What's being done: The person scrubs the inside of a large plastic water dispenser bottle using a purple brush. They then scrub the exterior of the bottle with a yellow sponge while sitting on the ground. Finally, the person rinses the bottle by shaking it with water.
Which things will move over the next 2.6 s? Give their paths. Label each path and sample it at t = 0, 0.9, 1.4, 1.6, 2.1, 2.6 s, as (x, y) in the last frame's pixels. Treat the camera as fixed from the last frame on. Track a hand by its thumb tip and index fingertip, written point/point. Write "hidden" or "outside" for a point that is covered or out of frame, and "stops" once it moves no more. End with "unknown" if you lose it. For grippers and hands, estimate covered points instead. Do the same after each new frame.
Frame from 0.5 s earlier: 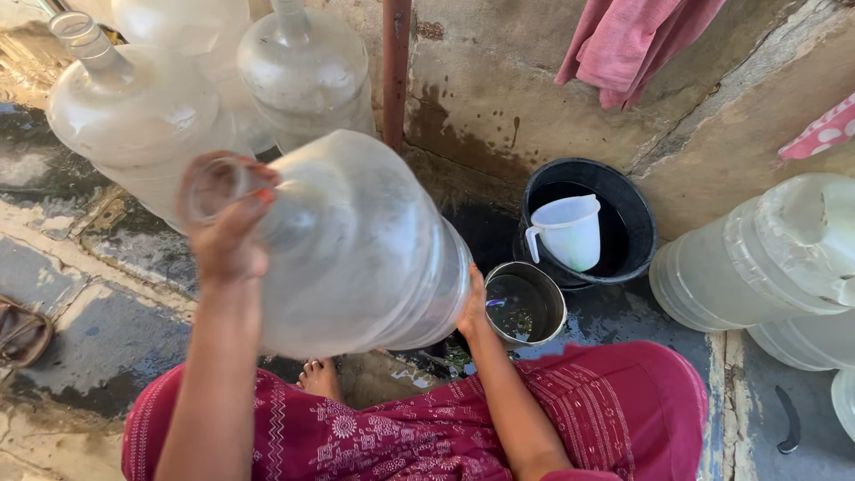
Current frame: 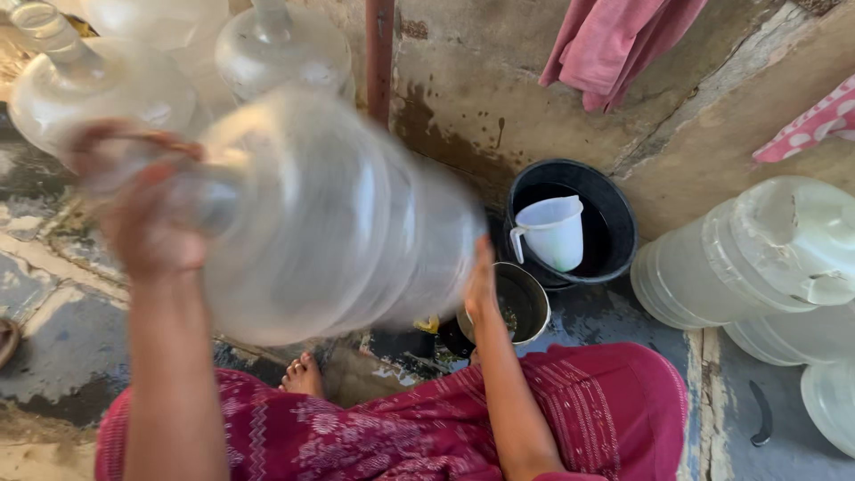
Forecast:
large clear plastic water bottle: (327, 224) (393, 211) (421, 146) (413, 163) (403, 205) (408, 171)
left hand: (180, 175)/(156, 160) (197, 211)/(225, 243) (103, 202)/(117, 206) (126, 196)/(135, 198) (192, 204)/(191, 205) (140, 195)/(182, 203)
right hand: (490, 249)/(471, 241) (552, 188)/(559, 182) (667, 200)/(624, 176) (637, 192)/(595, 182) (572, 204)/(571, 195) (639, 194)/(600, 171)

